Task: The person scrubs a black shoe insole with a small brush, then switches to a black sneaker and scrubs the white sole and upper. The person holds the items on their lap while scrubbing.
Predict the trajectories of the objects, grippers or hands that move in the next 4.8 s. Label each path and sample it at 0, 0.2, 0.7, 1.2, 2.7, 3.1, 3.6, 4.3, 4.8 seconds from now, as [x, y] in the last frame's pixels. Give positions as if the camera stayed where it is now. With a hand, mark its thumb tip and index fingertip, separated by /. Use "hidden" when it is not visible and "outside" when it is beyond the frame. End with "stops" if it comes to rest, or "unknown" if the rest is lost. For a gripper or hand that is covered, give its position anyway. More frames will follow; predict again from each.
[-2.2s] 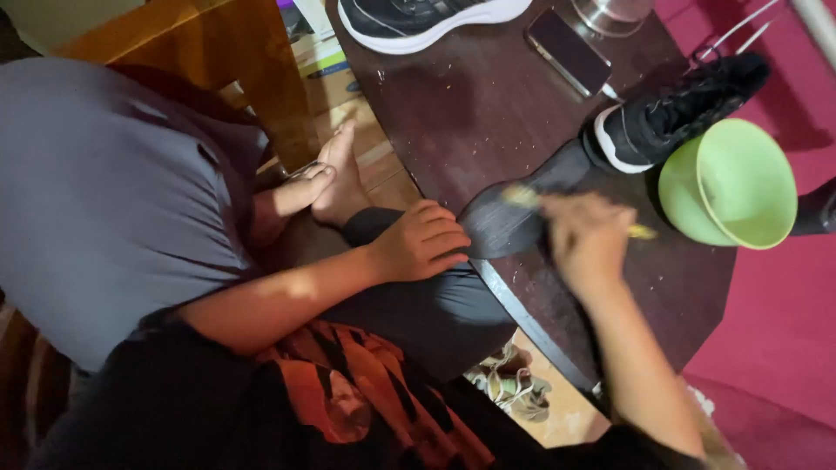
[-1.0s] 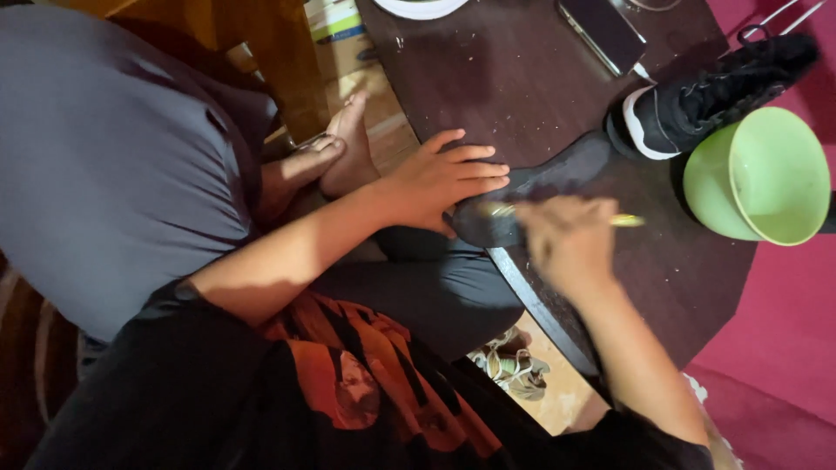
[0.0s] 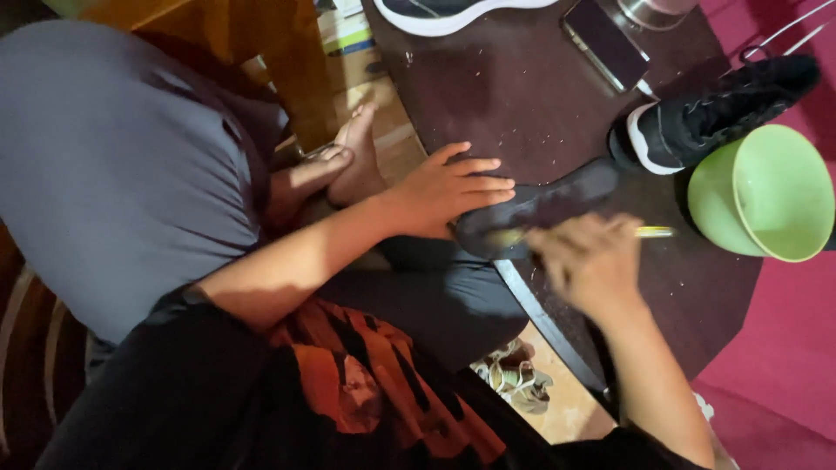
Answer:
black shoe insole: [538, 209] [540, 210] [529, 206] [528, 184] [521, 180] [518, 185] [519, 190] [514, 193] [513, 196]
yellow toothbrush: [580, 235] [555, 248] [554, 252] [572, 233] [582, 198] [541, 222] [572, 208] [561, 209] [550, 217]
left hand: [447, 236]/[508, 195] [445, 229]/[508, 198] [479, 225]/[493, 207] [465, 203]/[517, 200] [477, 227]/[505, 197] [472, 206]/[504, 206] [475, 206]/[505, 207] [457, 203]/[494, 205] [459, 227]/[492, 210]
right hand: [547, 246]/[531, 240] [518, 260]/[511, 257] [517, 264]/[513, 267] [522, 243]/[545, 252] [522, 205]/[555, 216] [485, 241]/[511, 248] [522, 209]/[543, 221] [514, 226]/[527, 233] [510, 231]/[528, 241]

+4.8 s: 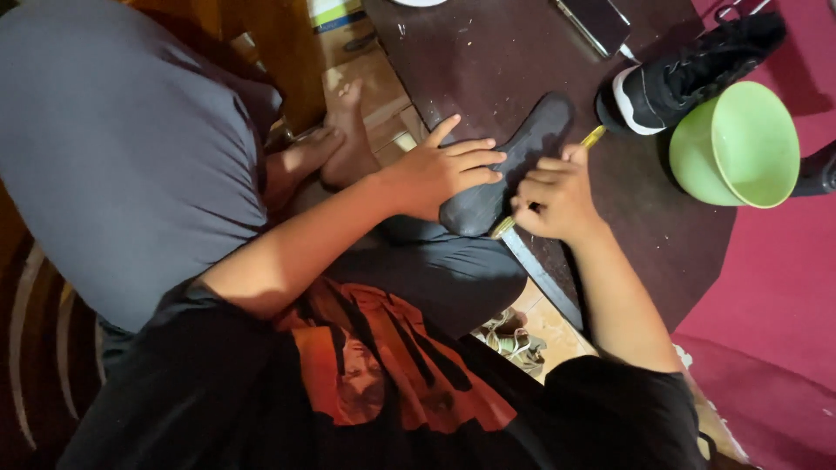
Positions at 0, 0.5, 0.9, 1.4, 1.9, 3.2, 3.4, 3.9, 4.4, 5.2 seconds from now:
yellow toothbrush: [549, 181] [554, 168] [599, 146] [569, 162] [561, 166] [606, 148] [612, 145] [560, 172] [572, 170] [557, 167]
left hand: [463, 198]/[495, 178] [455, 192]/[491, 178] [451, 195]/[493, 178] [452, 192]/[494, 178] [452, 192]/[491, 179] [457, 190]/[495, 178] [464, 191]/[495, 179] [466, 188]/[498, 179] [457, 186]/[495, 176] [479, 182]/[499, 173]
right hand: [512, 198]/[529, 207] [525, 174]/[524, 180] [571, 136]/[569, 149] [532, 162]/[534, 168] [530, 168]/[526, 175] [592, 131]/[591, 135] [597, 124]/[600, 114] [534, 167]/[528, 158] [549, 169]/[539, 149] [546, 172]/[533, 156]

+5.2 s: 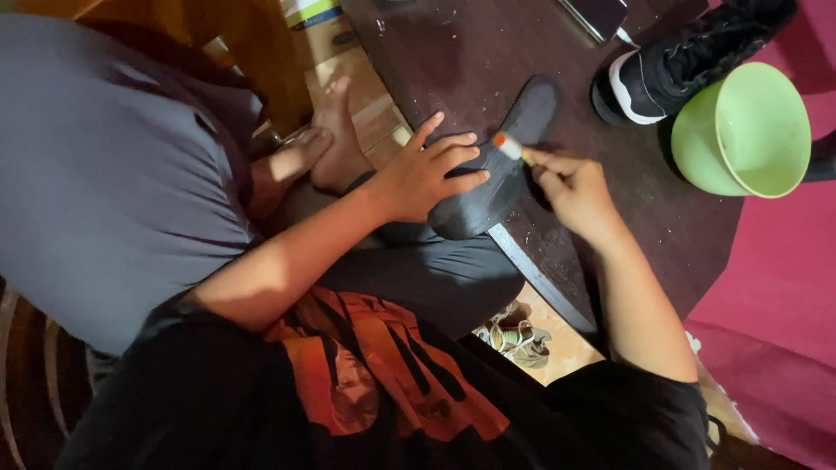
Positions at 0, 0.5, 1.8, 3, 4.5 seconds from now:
black shoe insole: [500, 162] [510, 161] [511, 131] [512, 136] [512, 153]
yellow toothbrush: [549, 166] [595, 144] [614, 149] [582, 166] [569, 156]
left hand: [466, 186]/[486, 176] [464, 256]/[495, 184] [480, 218]/[465, 168] [479, 221]/[492, 159] [466, 225]/[477, 179]
right hand: [538, 172]/[523, 155] [578, 146]/[574, 111] [604, 148]/[581, 123] [571, 164]/[563, 155] [558, 162]/[548, 148]

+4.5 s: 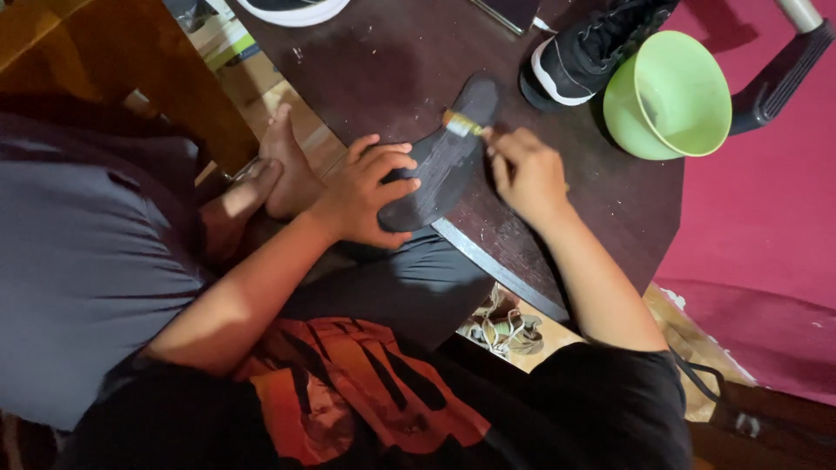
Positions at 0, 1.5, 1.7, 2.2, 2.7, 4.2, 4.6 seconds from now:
yellow toothbrush: [504, 150] [513, 142] [528, 136] [540, 130] [488, 205] [545, 122] [489, 196]
left hand: [416, 234]/[418, 187] [415, 228]/[411, 176] [415, 226]/[417, 174] [419, 223]/[414, 175] [419, 223]/[413, 176] [415, 223]/[415, 168] [417, 220]/[413, 164]
right hand: [496, 157]/[484, 146] [510, 147]/[501, 154] [519, 143]/[513, 143] [533, 136]/[526, 129] [471, 212]/[468, 221] [546, 133]/[534, 120] [479, 203]/[472, 206]

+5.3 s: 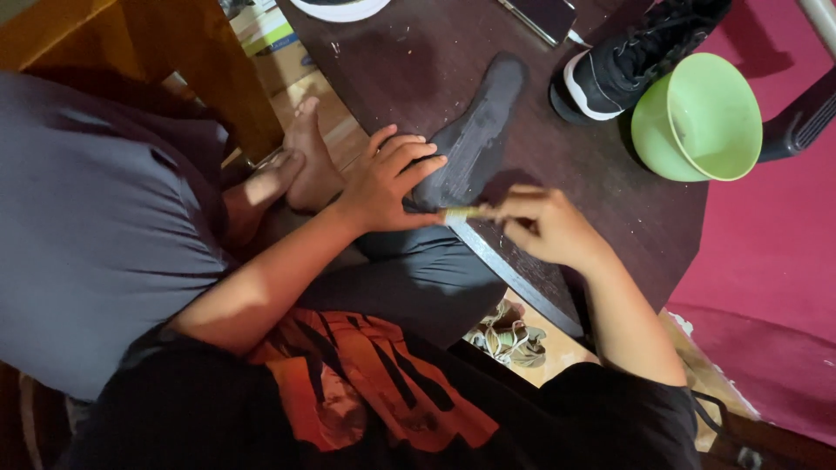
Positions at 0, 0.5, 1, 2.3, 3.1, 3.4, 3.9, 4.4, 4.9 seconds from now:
black shoe insole: [475, 136] [472, 134] [470, 134] [464, 138] [470, 143] [470, 142] [473, 163] [463, 172] [449, 197]
yellow toothbrush: [509, 214] [514, 212] [510, 173] [518, 171] [484, 234] [492, 222] [506, 204] [513, 181] [546, 149]
left hand: [449, 221]/[446, 160] [450, 221]/[442, 164] [451, 221]/[446, 213] [442, 240]/[448, 124] [410, 222]/[448, 147] [408, 218]/[448, 146] [412, 246]/[454, 153] [435, 210]/[405, 193] [398, 223]/[394, 195]
right hand: [505, 224]/[491, 228] [513, 225]/[500, 227] [501, 183]/[489, 167] [506, 177]/[494, 168] [460, 242]/[469, 249] [474, 230]/[483, 241] [490, 204]/[490, 215] [504, 186]/[495, 187] [539, 156]/[529, 138]

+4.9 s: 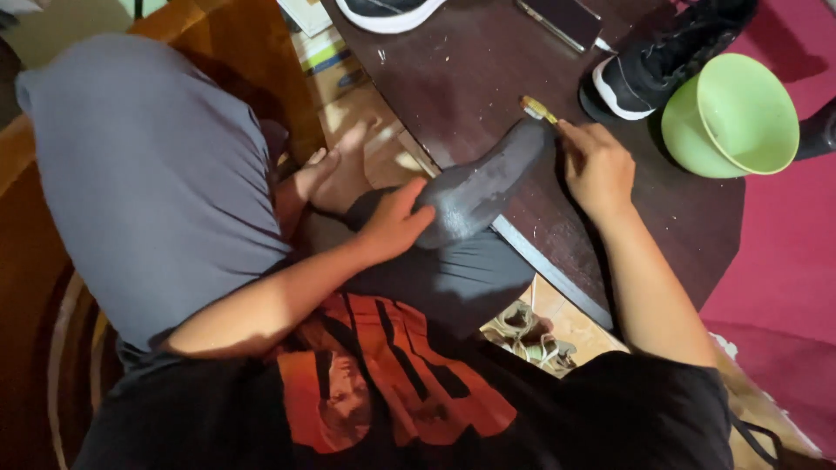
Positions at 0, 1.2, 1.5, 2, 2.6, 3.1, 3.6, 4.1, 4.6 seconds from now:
black shoe insole: [481, 185] [483, 174] [488, 168] [491, 155] [475, 159] stops
yellow toothbrush: [575, 138] [511, 184] [541, 165] [502, 196] [546, 160] [564, 152] [561, 162] [532, 183] [545, 174]
left hand: [432, 210]/[427, 185] [438, 211]/[433, 203] [450, 203]/[444, 199] [457, 198]/[451, 189] [439, 182]/[429, 159] [434, 188]/[436, 174] stops
right hand: [568, 145]/[558, 128] [509, 199]/[498, 192] [536, 184]/[525, 168] [499, 206]/[488, 206] [549, 171]/[541, 174] [564, 162]/[560, 160] [556, 168]/[547, 167] [525, 194]/[522, 193] [538, 183]/[530, 182]

